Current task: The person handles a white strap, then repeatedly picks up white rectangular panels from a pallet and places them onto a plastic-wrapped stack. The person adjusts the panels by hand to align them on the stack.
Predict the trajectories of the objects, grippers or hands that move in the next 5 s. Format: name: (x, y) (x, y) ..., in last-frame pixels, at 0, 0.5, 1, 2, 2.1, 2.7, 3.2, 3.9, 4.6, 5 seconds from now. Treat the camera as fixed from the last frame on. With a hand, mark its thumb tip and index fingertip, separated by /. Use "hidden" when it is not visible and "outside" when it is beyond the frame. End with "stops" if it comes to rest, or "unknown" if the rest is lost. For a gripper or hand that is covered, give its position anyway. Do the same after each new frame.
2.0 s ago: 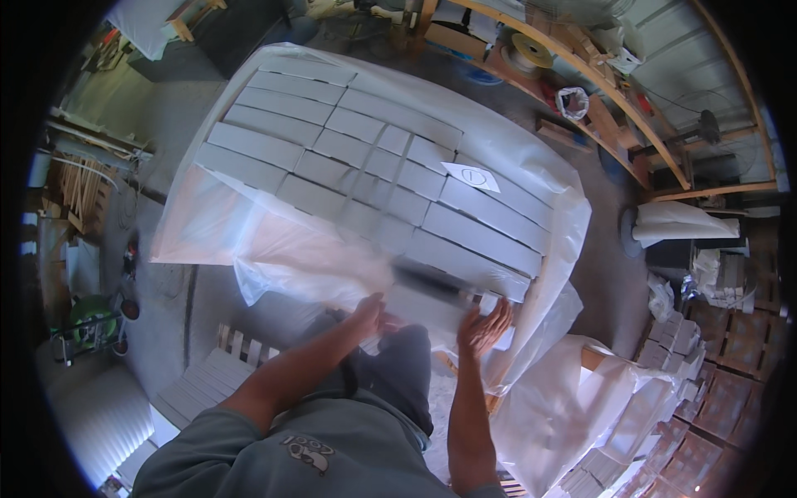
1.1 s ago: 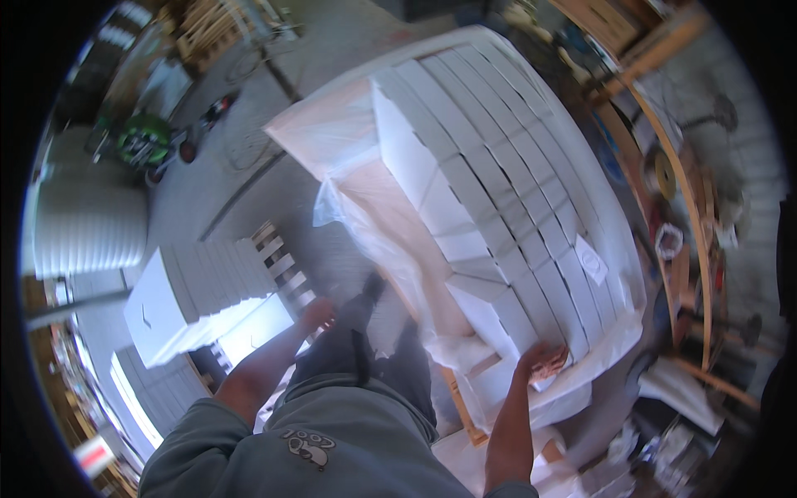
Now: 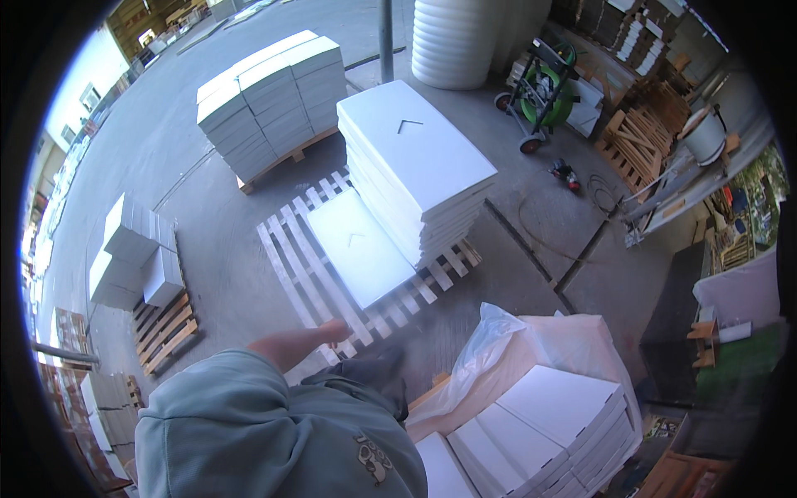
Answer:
white flat rectangular box: (359, 247) (359, 247) (359, 247) (359, 247) (359, 247) (365, 264) (362, 262) (351, 264) (353, 251) (381, 270)
left hand: (350, 330)/(341, 341) (337, 320)/(332, 332) (322, 345)/(324, 358) (305, 227)/(305, 240) (310, 222)/(310, 234) (338, 208)/(336, 218) (337, 206)/(336, 215) (318, 218)/(317, 225) (320, 222)/(318, 219) (376, 251)/(355, 246)
right hand: (460, 473)/(465, 480) (463, 411)/(458, 415) (459, 346)/(456, 353) (408, 153)/(417, 145) (407, 153)/(417, 144) (395, 152)/(416, 142) (395, 152)/(417, 143) (396, 152)/(416, 142) (389, 151)/(400, 138) (361, 327)/(361, 335)

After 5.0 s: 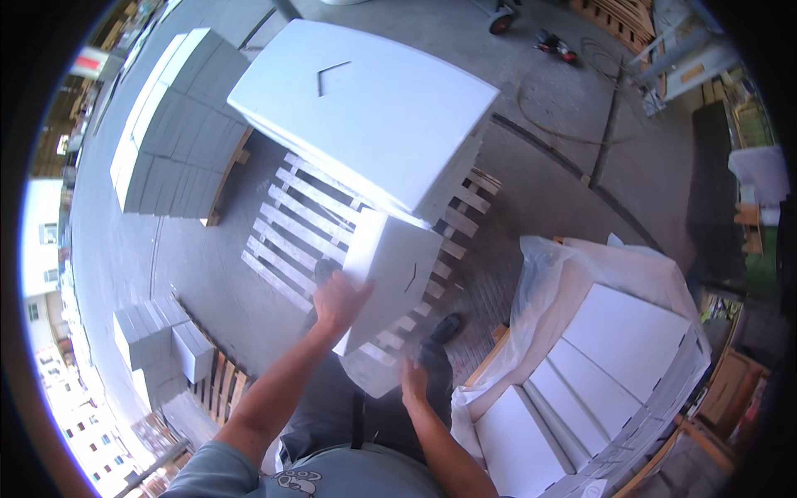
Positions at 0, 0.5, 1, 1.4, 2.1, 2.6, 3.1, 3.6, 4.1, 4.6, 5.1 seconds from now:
white flat rectangular box: (389, 280) (419, 299) (420, 298) (419, 296) (401, 291) (402, 290) (421, 316) (446, 383) (469, 391) (499, 370) (527, 379)
left hand: (372, 282)/(343, 282) (445, 309)/(408, 295) (461, 269)/(435, 236) (435, 262)/(394, 239) (418, 238)/(408, 246) (446, 248)/(435, 253) (451, 284)/(440, 289) (475, 367)/(465, 375) (503, 372)/(489, 378) (548, 349)/(533, 356) (560, 353)/(548, 356)
right hand: (397, 356)/(401, 358) (413, 336)/(397, 328) (420, 337)/(405, 324) (432, 343)/(415, 332) (419, 341)/(401, 331) (417, 329)/(405, 319) (427, 350)/(416, 345) (445, 416)/(437, 410) (459, 432)/(452, 425) (478, 412)/(473, 407) unknown

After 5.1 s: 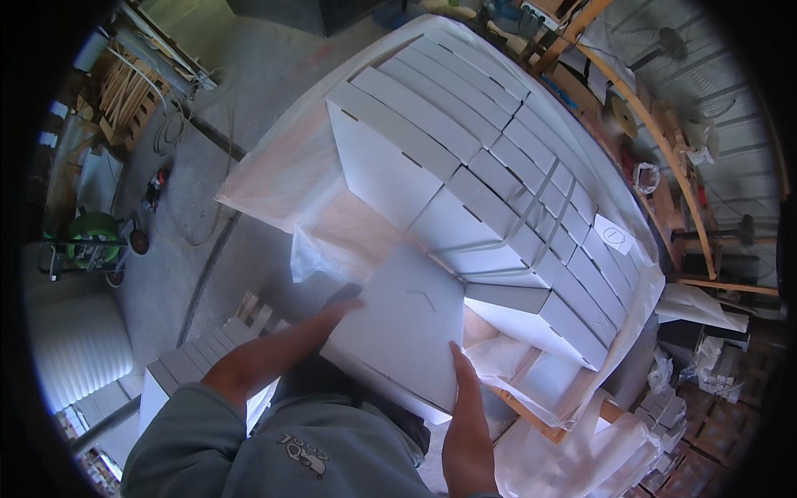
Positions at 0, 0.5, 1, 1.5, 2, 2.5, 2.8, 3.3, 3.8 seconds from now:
white flat rectangular box: (401, 330) (414, 316) (430, 298) (472, 264) (455, 260) stops
left hand: (364, 301)/(372, 310) (383, 276)/(388, 287) (386, 292)/(379, 273) (456, 210)/(428, 213) (409, 225)/(403, 218) (292, 392)/(296, 401) (326, 421)/(335, 434) (282, 421)/(296, 424) (300, 437)/(314, 437)

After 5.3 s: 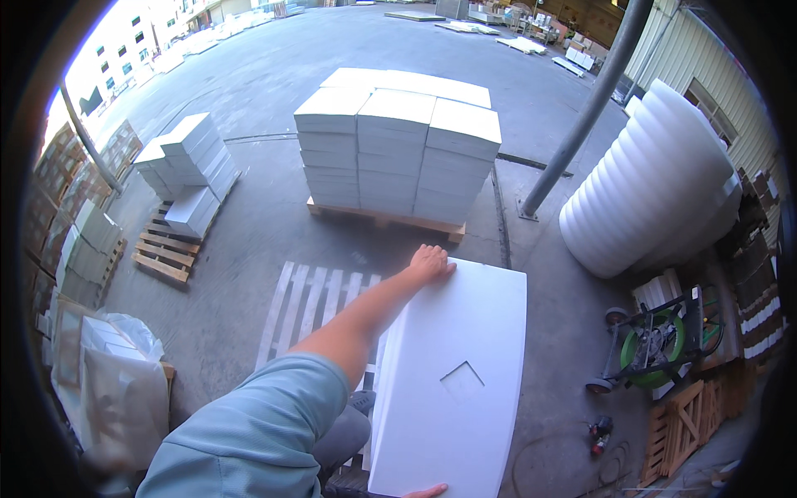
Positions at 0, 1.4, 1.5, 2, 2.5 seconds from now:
white flat rectangular box: (451, 373) (390, 410) (390, 409) (410, 441) (361, 488)
left hand: (453, 266)/(440, 260) (363, 327)/(356, 336) (366, 324)/(359, 334) (356, 323)/(358, 335) (350, 373)/(334, 365)
right hand: (422, 488)/(434, 485) (476, 469)/(473, 465) (480, 469)/(475, 465) outside outside

